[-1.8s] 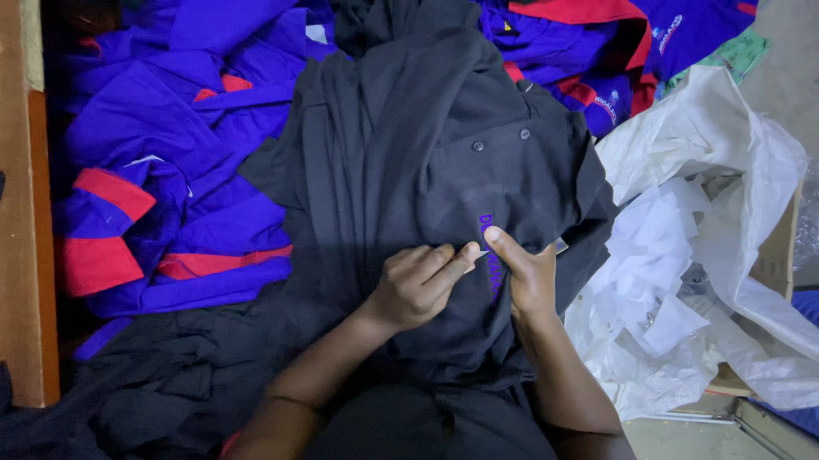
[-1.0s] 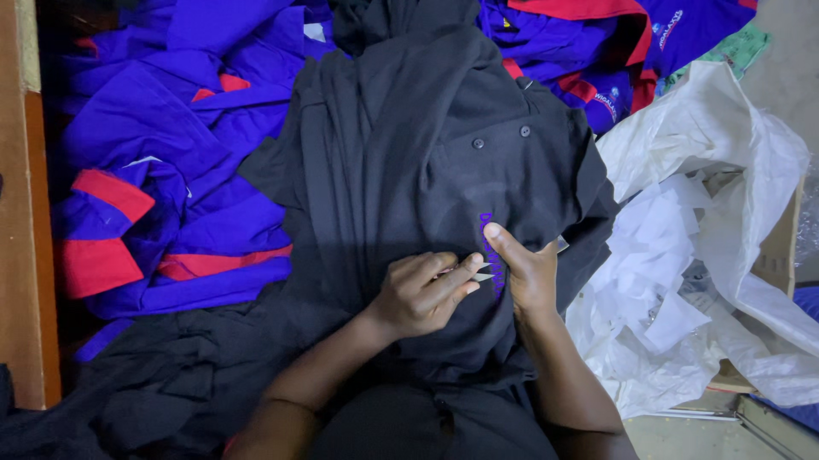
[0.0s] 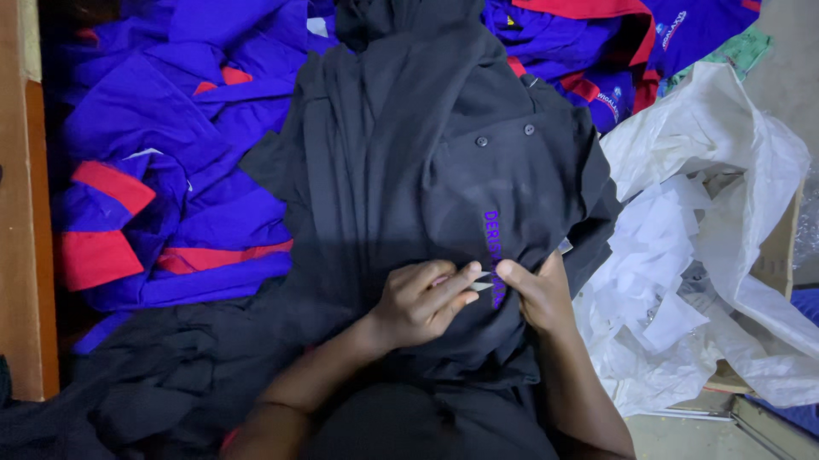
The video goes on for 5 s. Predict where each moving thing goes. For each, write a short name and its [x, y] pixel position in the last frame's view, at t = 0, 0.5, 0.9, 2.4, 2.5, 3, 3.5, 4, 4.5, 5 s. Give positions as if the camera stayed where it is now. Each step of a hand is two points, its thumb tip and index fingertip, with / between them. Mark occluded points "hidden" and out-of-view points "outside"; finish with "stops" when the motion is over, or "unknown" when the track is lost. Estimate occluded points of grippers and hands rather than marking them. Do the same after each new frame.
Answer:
small thread snips: [476, 281] [480, 282] [480, 281] [479, 296] [479, 295] [484, 295] [489, 291] [480, 323] stops
left hand: [474, 300]/[479, 275] [477, 300]/[485, 276] [476, 301]/[484, 278] [476, 315]/[484, 291] [477, 314]/[485, 290] [483, 315]/[492, 291] [484, 307]/[495, 292] [476, 342]/[485, 317] stops
right hand: [497, 267]/[513, 227] [503, 259]/[524, 222] [502, 259]/[524, 223] [510, 286]/[523, 257] [512, 285]/[523, 256] [509, 286]/[518, 254] [514, 288]/[521, 256] [511, 306]/[516, 270] [511, 316]/[513, 276] [509, 320]/[510, 273]

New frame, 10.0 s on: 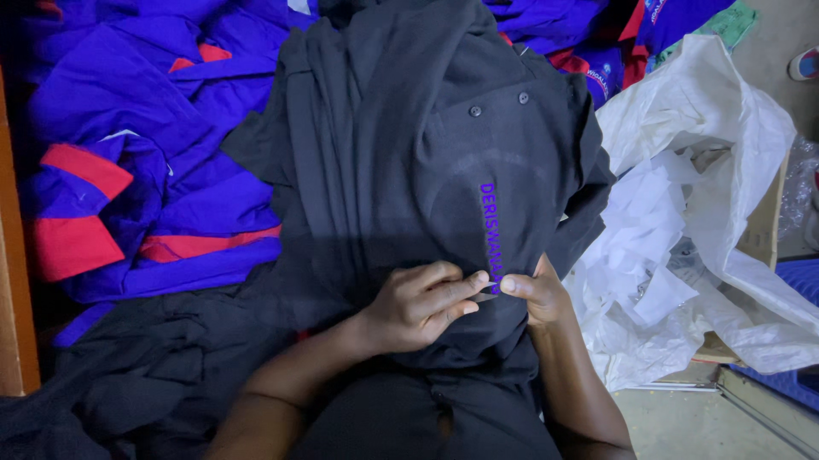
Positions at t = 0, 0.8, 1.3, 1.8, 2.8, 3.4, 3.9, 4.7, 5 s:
small thread snips: [481, 293] [481, 286] [473, 278] [395, 215] [370, 150] [373, 129] [416, 279] [412, 289] [424, 187]
black polo shirt with purple lettering: [425, 174] [425, 172] [424, 173] [432, 178] [398, 185] [393, 172] [398, 163] [407, 170] [403, 165]
left hand: [475, 309]/[487, 287] [475, 304]/[482, 282] [470, 300]/[479, 275] [399, 235]/[421, 203] [381, 181]/[403, 149] [382, 155]/[411, 128] [443, 326]/[476, 333] [432, 324]/[476, 338] [409, 203]/[456, 191]
right hand: [500, 295]/[502, 249] [498, 293]/[500, 242] [498, 293]/[503, 242] [500, 280]/[501, 232] [470, 304]/[467, 259] [470, 301]/[467, 255] [492, 236]/[491, 213] [500, 236]/[497, 215] [487, 252]/[479, 244]

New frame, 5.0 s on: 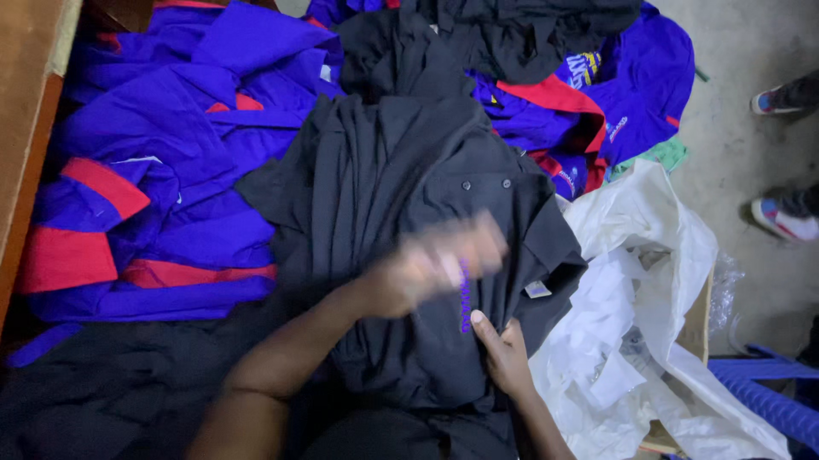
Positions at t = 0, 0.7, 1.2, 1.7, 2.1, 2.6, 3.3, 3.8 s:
small thread snips: [442, 262] [480, 264] [489, 301] [408, 155] [413, 30] [222, 441] [436, 374] [450, 416]
black polo shirt with purple lettering: [412, 236] [399, 273] [397, 274] [360, 274] [360, 274] [360, 274] hidden hidden
black polo shirt with purple lettering: [403, 61] [403, 61] [424, 77] [493, 179] [460, 113] [454, 214] [412, 255] [415, 286]
left hand: [431, 274]/[464, 268] [484, 281]/[505, 266] [489, 314]/[512, 304] [416, 174]/[429, 142] [473, 99]/[472, 63] [294, 222]/[296, 181] [445, 400]/[451, 349] [439, 414]/[468, 416]
right hand: [474, 323]/[466, 314] [547, 184]/[535, 197] [472, 108]/[478, 101] [405, 312]/[389, 307] [503, 206]/[465, 205] [530, 140]/[491, 131] [526, 381]/[517, 390] [469, 298]/[500, 295]

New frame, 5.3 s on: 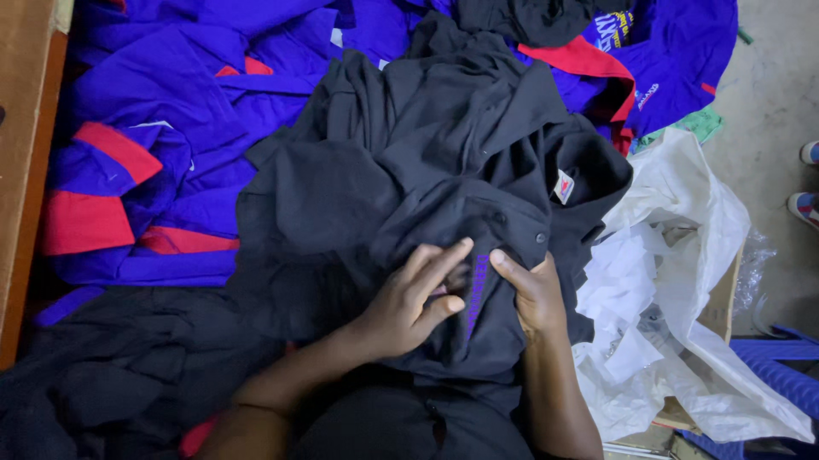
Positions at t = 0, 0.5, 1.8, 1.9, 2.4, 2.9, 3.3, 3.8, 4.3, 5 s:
small thread snips: [442, 289] [459, 272] [474, 270] [465, 276] [466, 277] [473, 277] [475, 272] [459, 285] stops
left hand: [466, 307]/[466, 246] [457, 290]/[472, 261] [467, 285]/[480, 265] [463, 292]/[478, 266] [461, 294]/[477, 269] [467, 293]/[482, 273] [465, 287]/[479, 267] [455, 302]/[471, 276] stops
right hand: [486, 260]/[495, 231] [493, 267]/[502, 229] [490, 276]/[498, 235] [492, 276]/[501, 235] [487, 278]/[498, 236] [489, 276]/[496, 236] [490, 274]/[497, 233] [495, 272]/[507, 232] [481, 289]/[497, 242] [479, 289]/[491, 244]

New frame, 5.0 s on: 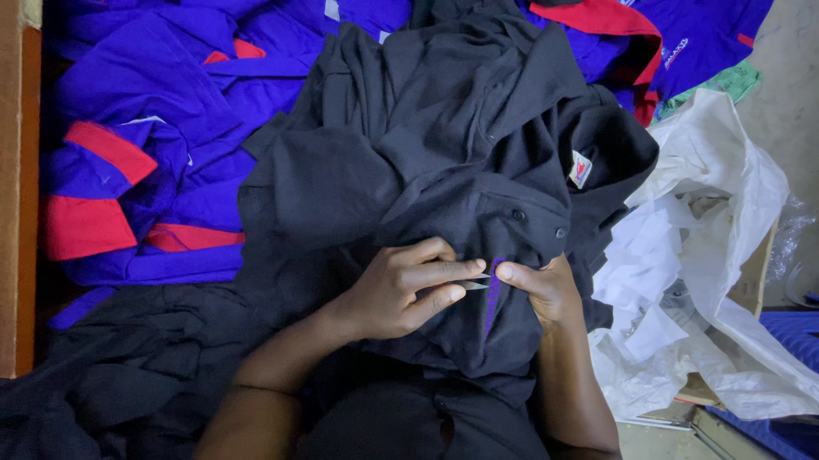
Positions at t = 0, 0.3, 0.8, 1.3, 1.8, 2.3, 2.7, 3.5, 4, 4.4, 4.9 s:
small thread snips: [471, 281] [474, 281] [482, 281] [484, 275] [484, 356] [446, 271] [470, 301] [472, 302] [485, 277] stops
left hand: [463, 296]/[486, 276] [466, 296]/[487, 276] [472, 296]/[491, 276] [471, 290]/[488, 273] [481, 357]/[513, 342] [484, 278]/[479, 226] [512, 324]/[505, 284] [485, 314]/[490, 296] [485, 298]/[495, 267] stops
right hand: [493, 279]/[506, 231] [493, 279]/[505, 231] [494, 280]/[505, 234] [497, 272]/[509, 227] [539, 323]/[527, 293] [503, 298]/[498, 278] [555, 251]/[529, 233] [502, 290]/[511, 249] [503, 286]/[516, 255] [502, 287]/[513, 255] [496, 288]/[508, 256]

